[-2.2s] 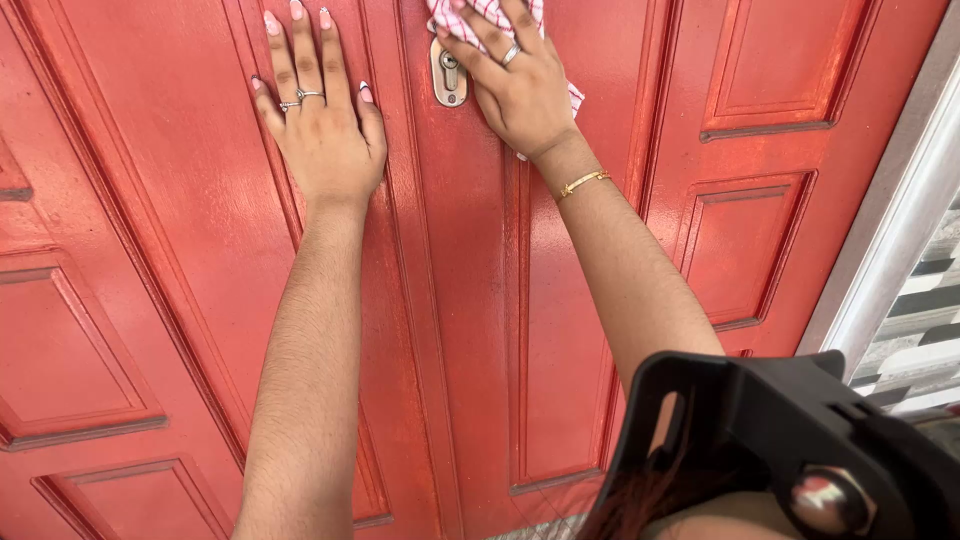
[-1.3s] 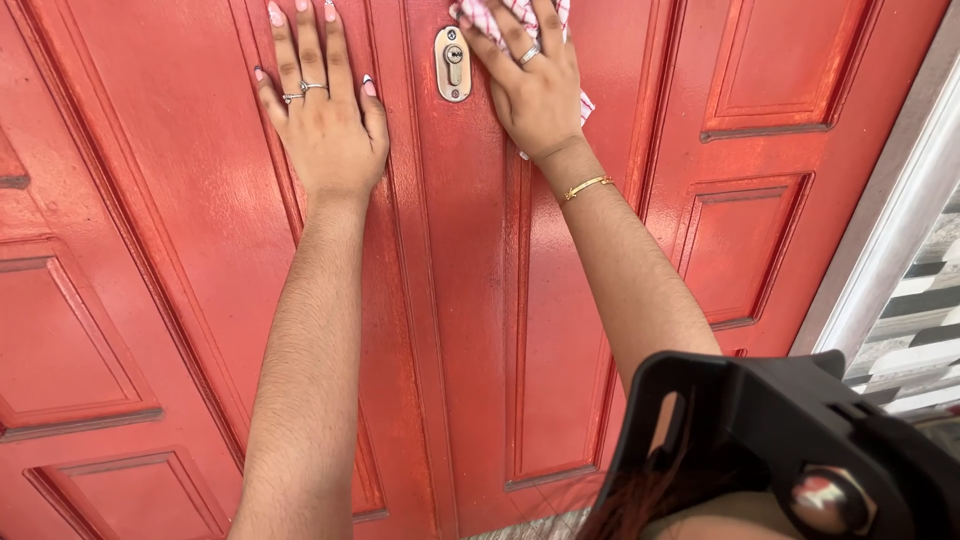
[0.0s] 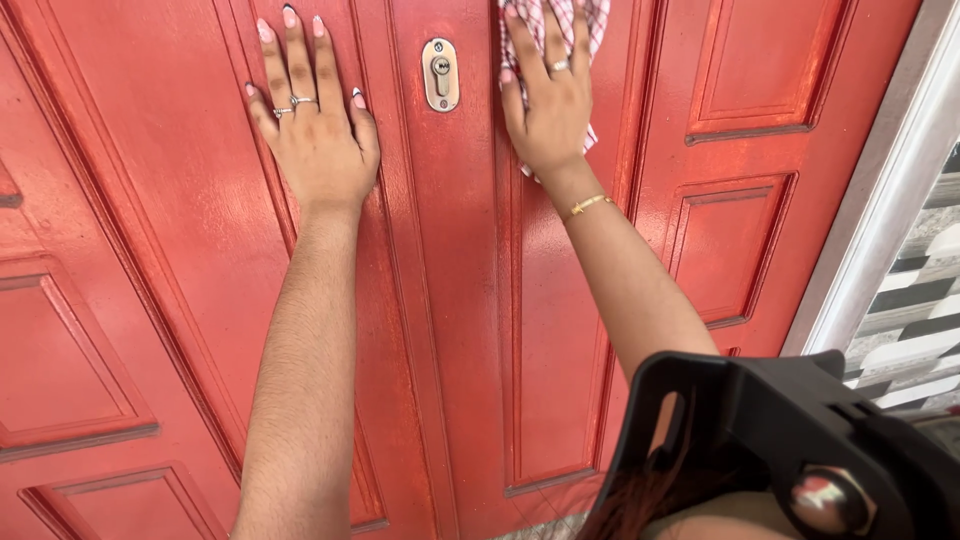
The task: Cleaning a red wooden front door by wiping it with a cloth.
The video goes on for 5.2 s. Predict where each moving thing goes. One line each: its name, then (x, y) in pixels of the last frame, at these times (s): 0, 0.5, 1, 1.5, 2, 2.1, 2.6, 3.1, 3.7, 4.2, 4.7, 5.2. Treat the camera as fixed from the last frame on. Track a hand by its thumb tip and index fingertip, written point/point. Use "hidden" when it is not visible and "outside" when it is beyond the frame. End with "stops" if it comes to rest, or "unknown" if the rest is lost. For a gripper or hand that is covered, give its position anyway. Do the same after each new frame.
red and white checkered cloth: (555, 52) (521, 33) (524, 27) (528, 33) (523, 158) (514, 186) (326, 76) (348, 71) (343, 109) (324, 52) (312, 48) (286, 49)
left hand: (349, 102)/(316, 25) (349, 99)/(311, 24) (348, 102)/(311, 28) (347, 102)/(312, 25) (355, 105)/(321, 30) (353, 103)/(319, 27) (373, 101)/(308, 41) (340, 111)/(338, 80) (377, 148)/(340, 101) (365, 84)/outside (363, 79)/outside (321, 46)/outside
right hand: (512, 69)/(513, 13) (468, 56)/outside (478, 34)/outside (501, 75)/(489, 28) (509, 213)/(494, 177) (507, 240)/(489, 212) (349, 74)/(366, 41) (476, 59)/outside (474, 77)/(480, 9) (479, 81)/(483, 14) (484, 81)/(489, 11) (486, 82)/(491, 12)

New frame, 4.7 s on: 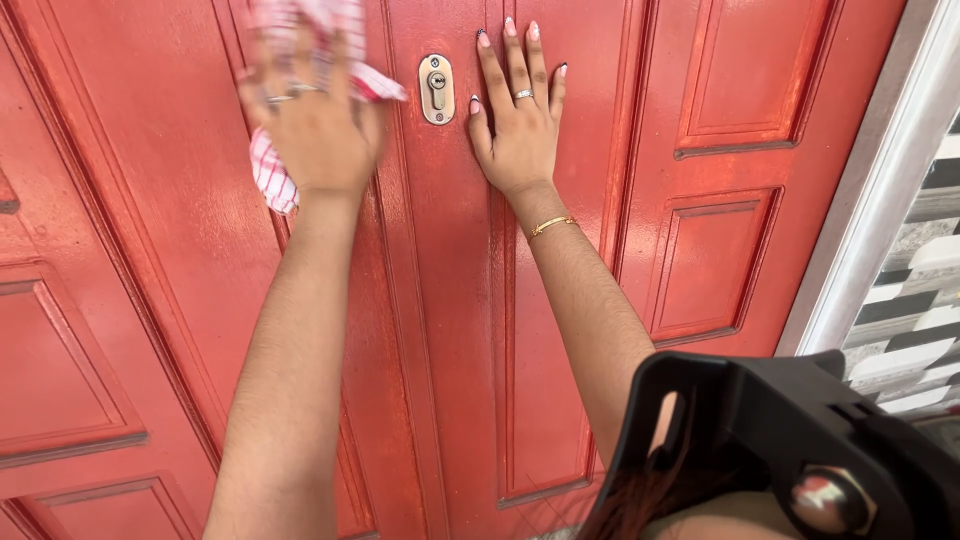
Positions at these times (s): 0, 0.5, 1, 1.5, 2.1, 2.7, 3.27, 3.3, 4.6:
red and white checkered cloth: (312, 67) (286, 67) (282, 61) (298, 72) (288, 81) (261, 85) (290, 86) (295, 90) (278, 98)
left hand: (361, 98)/(336, 22) (321, 65)/(287, 8) (319, 77)/(294, 25) (344, 93)/(320, 41) (334, 86)/(309, 27) (301, 91)/(280, 39) (326, 109)/(325, 63) (335, 115)/(339, 71) (311, 118)/(308, 77)

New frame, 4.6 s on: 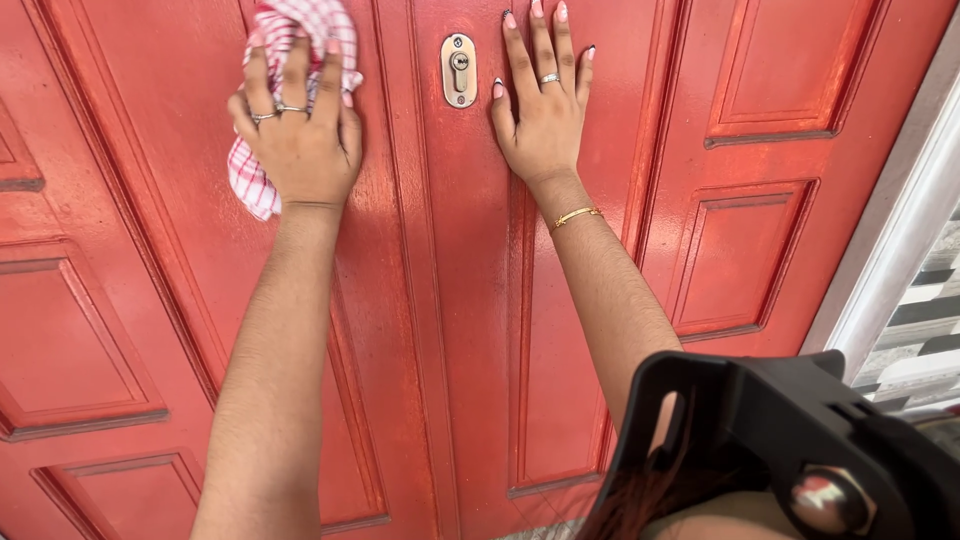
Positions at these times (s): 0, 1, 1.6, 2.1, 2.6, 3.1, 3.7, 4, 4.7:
red and white checkered cloth: (297, 83) (316, 87) (306, 69) (293, 73) (283, 68) (281, 77) (314, 82) (296, 81) (311, 106)
left hand: (330, 104)/(328, 62) (355, 118)/(365, 73) (350, 87)/(349, 37) (351, 49)/outside (336, 44)/outside (327, 73)/(300, 10) (371, 103)/(367, 42) (350, 97)/(326, 35) (362, 127)/(359, 87)

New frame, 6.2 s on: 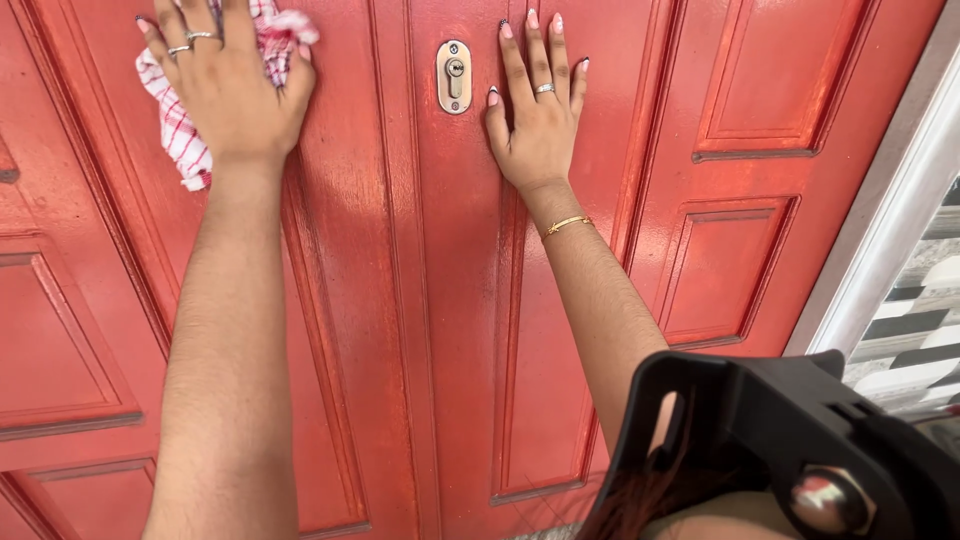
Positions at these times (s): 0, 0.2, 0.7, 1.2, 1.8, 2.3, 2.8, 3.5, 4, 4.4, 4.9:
red and white checkered cloth: (210, 63) (210, 82) (289, 89) (236, 54) (265, 62) (479, 88) (483, 80) (430, 79) (517, 48) (445, 59) (459, 58)
left hand: (287, 57)/outside (272, 85)/(224, 17) (354, 147)/(343, 75) (299, 54)/(270, 2) (284, 43)/(197, 22) (410, 39)/outside (353, 52)/outside (361, 60)/outside stops
right hand: (496, 94)/(504, 27) (493, 96)/(501, 27) (495, 95)/(501, 25) (495, 95)/(503, 28) (447, 136)/(490, 42) (479, 94)/(519, 42) (489, 85)/(517, 37) (450, 94)/(469, 1) (530, 34)/outside (445, 72)/outside (455, 56)/outside

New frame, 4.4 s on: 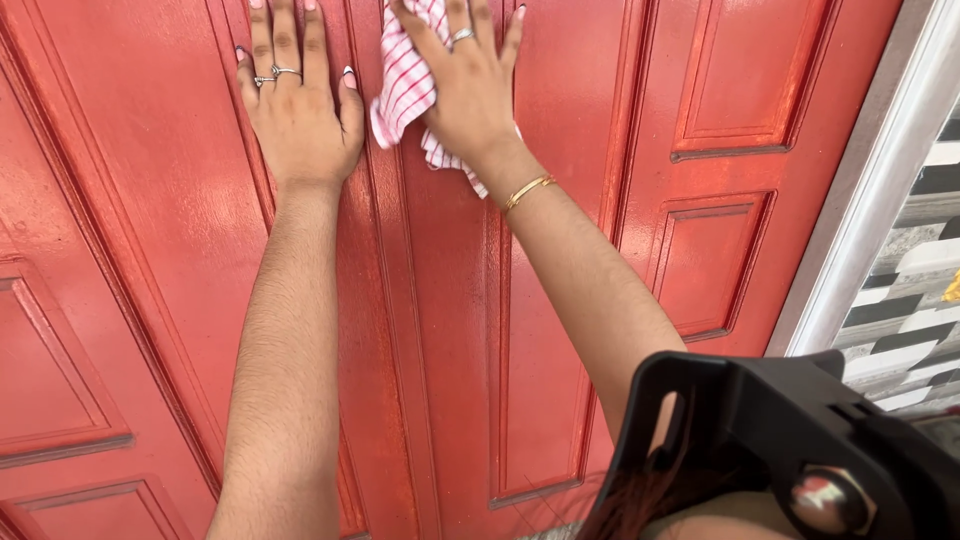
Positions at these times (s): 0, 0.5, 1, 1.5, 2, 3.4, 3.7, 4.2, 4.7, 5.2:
red and white checkered cloth: (427, 75) (441, 74) (483, 81) (487, 141) (477, 161) (487, 62) (480, 78) (487, 58) (473, 142) (488, 103)
right hand: (428, 87)/outside (436, 71)/(410, 5) (509, 87)/(472, 38) (490, 140)/(475, 108) (489, 171)/(453, 140) (478, 41)/(478, 28) (488, 47)/outside (490, 54)/outside (472, 141)/(417, 124) (461, 102)/(461, 38)

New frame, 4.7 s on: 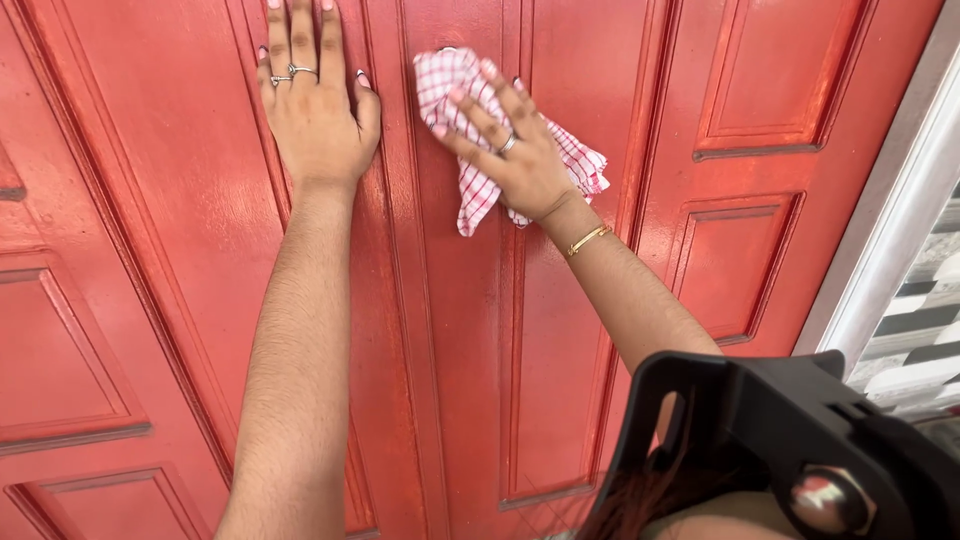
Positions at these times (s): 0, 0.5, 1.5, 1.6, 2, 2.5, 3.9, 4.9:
red and white checkered cloth: (492, 138) (507, 98) (499, 74) (496, 69) (507, 83) (510, 109) (501, 120) (487, 89)
right hand: (491, 137)/(436, 119) (480, 98)/(481, 33) (477, 56)/outside (470, 66)/(466, 8) (482, 83)/(483, 19) (475, 118)/(477, 63) (494, 139)/(464, 76) (455, 91)/(442, 31)

